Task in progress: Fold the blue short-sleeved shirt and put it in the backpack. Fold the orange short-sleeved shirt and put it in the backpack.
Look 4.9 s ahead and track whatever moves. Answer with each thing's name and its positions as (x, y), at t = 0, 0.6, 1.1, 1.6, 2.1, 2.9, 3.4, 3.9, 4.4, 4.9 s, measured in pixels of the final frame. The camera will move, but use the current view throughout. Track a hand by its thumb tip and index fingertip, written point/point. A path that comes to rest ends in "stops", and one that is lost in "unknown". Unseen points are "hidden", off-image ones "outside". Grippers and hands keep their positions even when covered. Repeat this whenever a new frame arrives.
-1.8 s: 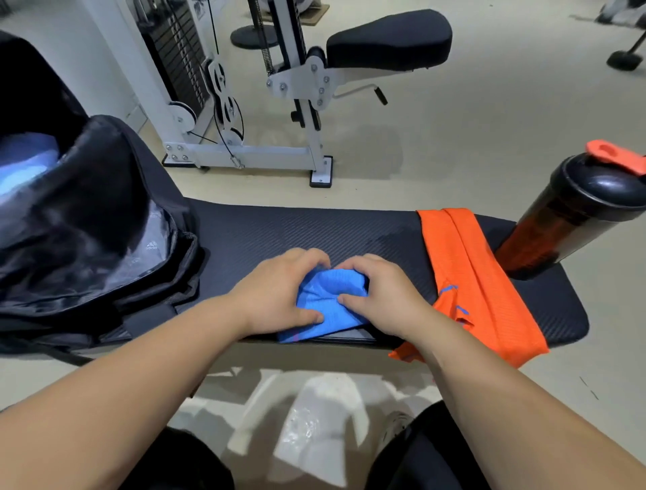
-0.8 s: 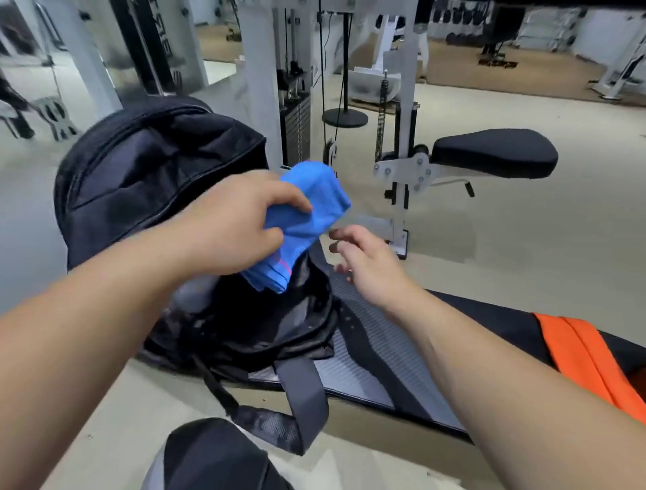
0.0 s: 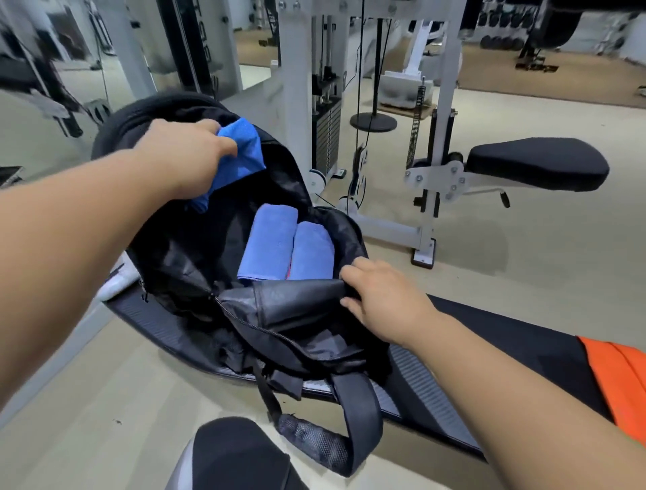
blue short-sleeved shirt: (230, 160) (279, 240) (274, 243) (275, 241) (267, 222) stops
orange short-sleeved shirt: (620, 382) (620, 382) (620, 382) (620, 382) (620, 382) outside outside outside (635, 470) outside
black backpack: (247, 263) (250, 262) (249, 265) (252, 264) (278, 264) stops
left hand: (206, 168)/(235, 150) (275, 242)/(270, 215) (284, 248)/(283, 217) (286, 230)/(288, 208) (502, 329)/(491, 276) (591, 472)/(578, 461) (488, 386)/(487, 397) (443, 353)/(441, 337) (462, 458)/(502, 405) (426, 414)/(427, 397)
right hand: (340, 298)/(347, 285) (336, 297)/(341, 283) (335, 301)/(343, 289) (338, 302)/(335, 246) (481, 357)/(497, 314) (604, 489)/(597, 440) (600, 448)/(608, 448) outside/(563, 440) outside/(574, 454) (550, 465)/(536, 410)

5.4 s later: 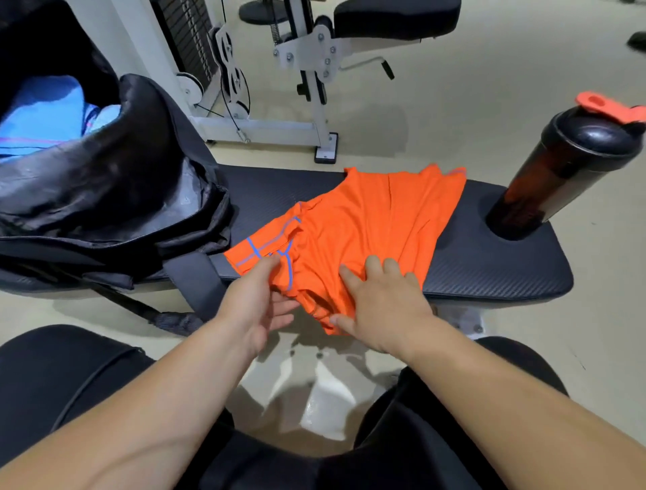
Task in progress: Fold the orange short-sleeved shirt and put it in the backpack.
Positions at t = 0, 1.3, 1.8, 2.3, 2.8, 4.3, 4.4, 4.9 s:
orange short-sleeved shirt: (353, 242) (325, 229) (281, 247) (223, 282) (320, 316) (350, 246) (348, 247) (329, 242)
left hand: (284, 260)/(299, 277) (255, 239)/(248, 244) (213, 177)/(238, 171) (25, 352)/(98, 313) (182, 276)/(207, 261) (356, 234)/(336, 195) (354, 229)/(329, 191) (372, 228)/(364, 185)
right hand: (329, 312)/(342, 261) (364, 114)/(369, 135) (348, 305)/(338, 222) (377, 255)/(371, 241) (441, 256)/(435, 247) (369, 229)/(384, 197) (375, 226)/(383, 195) (434, 222)/(452, 218)

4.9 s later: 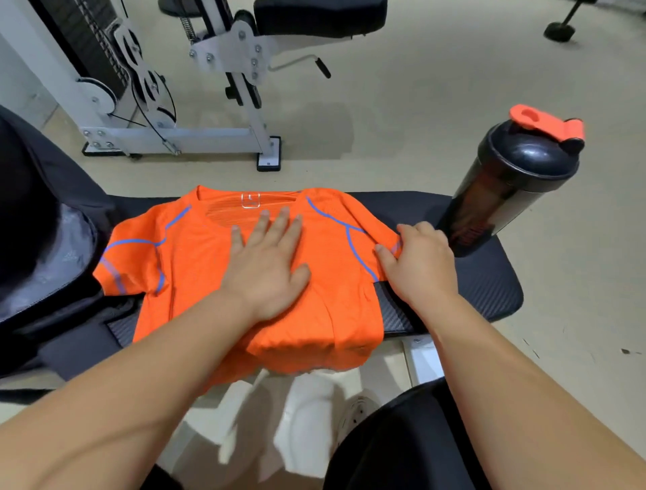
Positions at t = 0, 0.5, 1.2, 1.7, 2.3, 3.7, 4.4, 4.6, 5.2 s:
orange short-sleeved shirt: (268, 278) (257, 280) (264, 281) (252, 282) (316, 285) (340, 277) (347, 279) (345, 285) (311, 286)
left hand: (310, 264)/(298, 212) (338, 300)/(317, 235) (314, 294)/(292, 229) (291, 306)/(273, 242) (292, 295)/(271, 240) (187, 270)/(186, 245) (213, 231)/(220, 185) (270, 216)/(266, 184) (271, 285)/(259, 236)
right hand: (380, 246)/(398, 239) (394, 214)/(401, 238) (368, 199)/(381, 210) (294, 233)/(314, 213) (348, 254)/(363, 215) (246, 291)/(259, 241) (247, 288)/(260, 244) (290, 253)/(293, 236) (311, 262)/(346, 225)

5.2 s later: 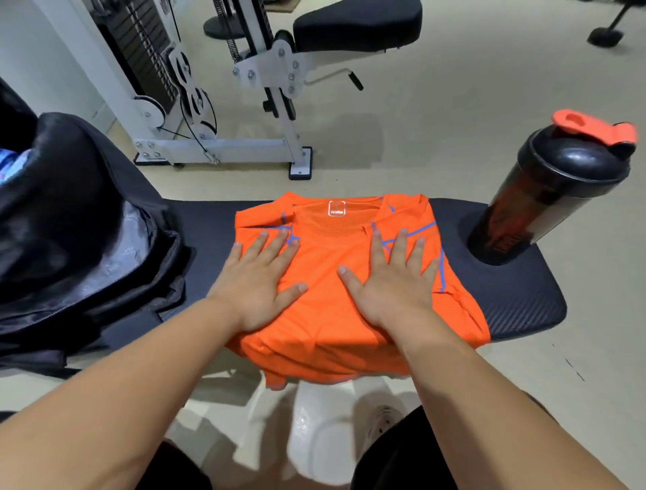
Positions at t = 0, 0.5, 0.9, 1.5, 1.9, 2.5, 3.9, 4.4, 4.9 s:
orange short-sleeved shirt: (343, 288) (325, 288) (326, 291) (322, 262) (321, 269) (318, 305) (319, 269) (316, 300) (325, 296)
left hand: (305, 284)/(294, 239) (257, 227)/(256, 196) (268, 232)/(252, 215) (256, 177)/(248, 179) (236, 188)/(240, 183) (241, 313)/(228, 311) (237, 198)/(232, 191) (236, 317)/(229, 309) (240, 261)/(238, 234)
right hand: (344, 264)/(379, 230) (393, 220)/(398, 197) (381, 236)/(397, 204) (386, 171)/(394, 171) (397, 178)/(400, 174) (395, 325)/(403, 310) (401, 189)/(400, 184) (394, 315)/(405, 303) (387, 258)/(392, 221)

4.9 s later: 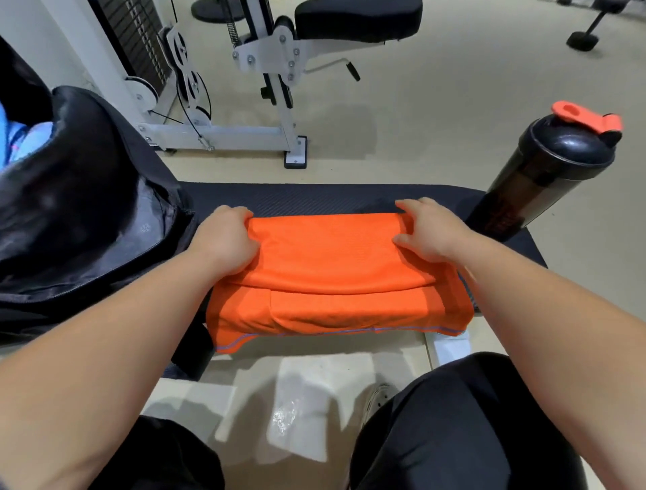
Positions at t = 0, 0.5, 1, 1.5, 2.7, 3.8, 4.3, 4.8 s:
orange short-sleeved shirt: (335, 275) (333, 229) (334, 248) (328, 249) (342, 251) (332, 241) (360, 247) (356, 249)
left hand: (253, 241)/(250, 215) (254, 172)/(258, 165) (236, 283)/(231, 280) (296, 252)/(283, 221) (262, 245)/(262, 219) (281, 195)/(291, 161) (412, 256)/(422, 239) (381, 262)/(353, 222)
right hand: (394, 238)/(397, 204) (405, 174)/(409, 170) (400, 294)/(407, 268) (339, 237)/(350, 217) (323, 272)/(326, 228) (347, 214)/(331, 209) (421, 214)/(412, 222) (376, 243)/(370, 213)

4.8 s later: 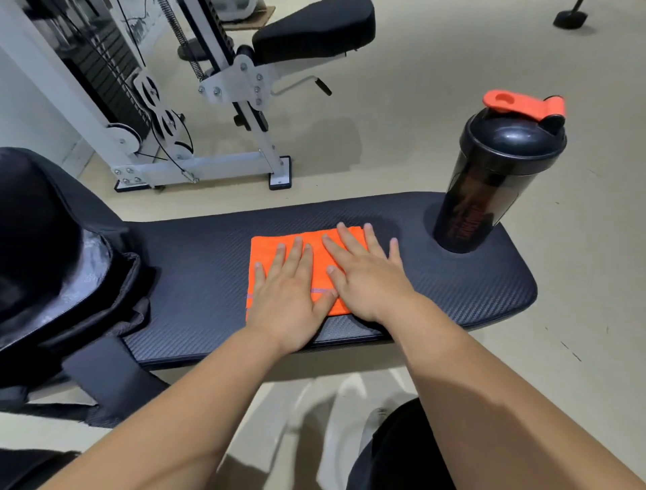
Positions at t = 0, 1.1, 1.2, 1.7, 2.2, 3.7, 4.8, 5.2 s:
orange short-sleeved shirt: (311, 273) (308, 274) (305, 274) (257, 268) (286, 266) (281, 329) outside outside
black backpack: (61, 273) (61, 273) (61, 273) (61, 273) (61, 273) (61, 273) (61, 273) (41, 261)
left hand: (336, 285)/(308, 244) (282, 293)/(276, 247) (283, 290)/(278, 247) (225, 278)/(227, 228) (297, 262)/(306, 235) (272, 347)/(288, 293) outside outside
right hand: (331, 264)/(325, 233) (308, 279)/(321, 232) (309, 277)/(323, 232) (258, 267)/(281, 234) (311, 216)/(300, 214) (290, 316)/(308, 288) outside outside/(3, 248)

